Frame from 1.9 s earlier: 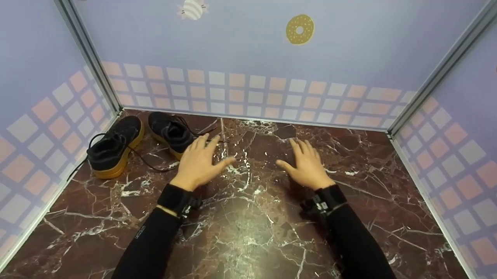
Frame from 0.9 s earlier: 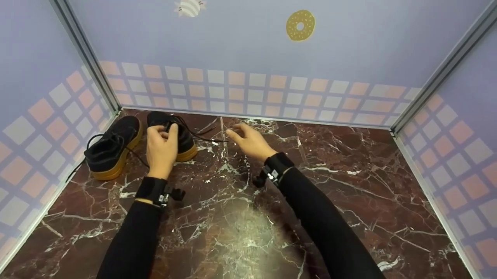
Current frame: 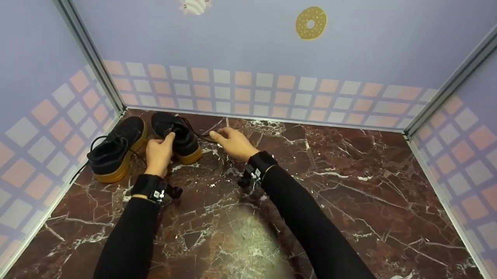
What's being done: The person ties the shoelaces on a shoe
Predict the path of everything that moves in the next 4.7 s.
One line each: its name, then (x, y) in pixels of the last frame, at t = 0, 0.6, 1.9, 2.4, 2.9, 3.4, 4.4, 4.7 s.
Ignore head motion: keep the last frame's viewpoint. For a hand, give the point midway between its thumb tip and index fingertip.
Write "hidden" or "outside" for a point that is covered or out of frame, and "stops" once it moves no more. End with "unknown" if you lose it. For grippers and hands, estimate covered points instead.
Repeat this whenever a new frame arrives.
black lace-up shoe with tan sole: (178, 136) (177, 136) (205, 146) (224, 150) (239, 157) (247, 167) (259, 187) (264, 194)
left hand: (169, 137) (169, 139) (192, 149) (214, 147) (229, 156) (236, 166) (251, 182) (254, 187)
right hand: (212, 130) (201, 132) (214, 141) (234, 146) (249, 153) (258, 161) (271, 182) (275, 189)

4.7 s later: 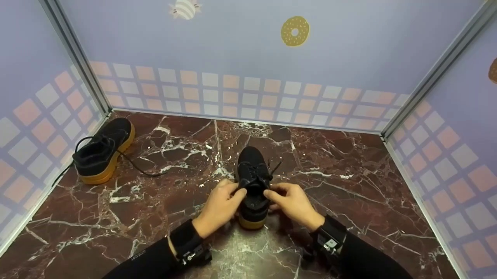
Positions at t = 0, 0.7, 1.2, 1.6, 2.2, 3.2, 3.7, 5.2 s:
black lace-up shoe with tan sole: (253, 187) (256, 197) (258, 200) stops
left hand: (243, 185) (245, 195) (248, 199) (247, 199) (246, 196) (258, 187) (253, 187) (234, 173)
right hand: (263, 187) (266, 198) (267, 201) (268, 202) (270, 200) (271, 199) (271, 197) (269, 178)

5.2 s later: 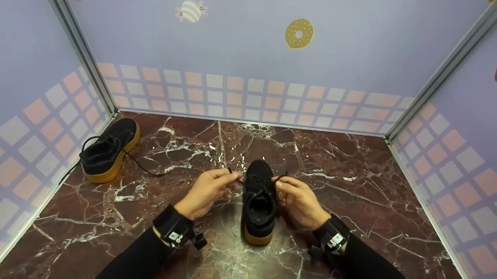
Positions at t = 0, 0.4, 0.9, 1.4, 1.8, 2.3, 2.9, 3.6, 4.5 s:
left hand: (237, 174) (228, 166) (224, 160) (224, 148) (229, 142) (242, 142) (248, 148) (261, 147) (269, 149)
right hand: (272, 179) (282, 174) (296, 163) (299, 156) (300, 150) (294, 140) (287, 137) (284, 135) (272, 130)

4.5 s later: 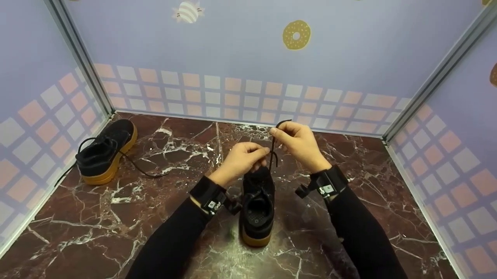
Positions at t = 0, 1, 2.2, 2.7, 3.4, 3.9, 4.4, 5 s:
right hand: (269, 131) (264, 130) (266, 128) (271, 137) (274, 156) (283, 154) (287, 155) (280, 160)

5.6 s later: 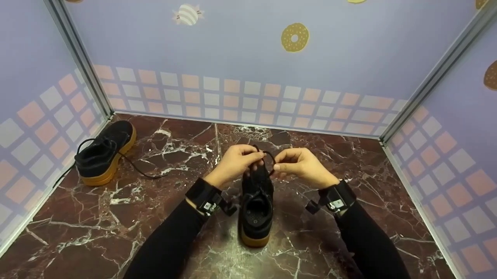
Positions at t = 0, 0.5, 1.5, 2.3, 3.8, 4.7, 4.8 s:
left hand: (261, 155) (261, 155) (260, 154) (255, 152) (231, 169) stops
right hand: (271, 165) (268, 171) (258, 180) (274, 175) (310, 169) (317, 163) (316, 163)

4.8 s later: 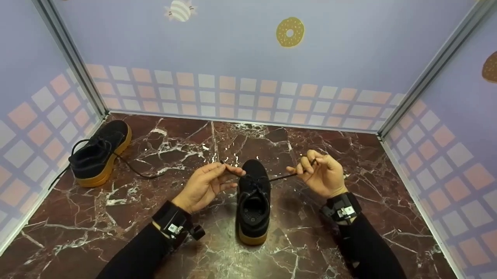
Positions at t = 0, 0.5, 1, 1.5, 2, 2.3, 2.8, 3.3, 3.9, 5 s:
left hand: (228, 165) (225, 168) (223, 170) (225, 173) (225, 174) (225, 174) (230, 167) (231, 165) (226, 160) (239, 160)
right hand: (313, 160) (309, 159) (308, 162) (302, 166) (303, 168) (302, 169) (308, 159) (295, 154) (298, 151) (307, 138)

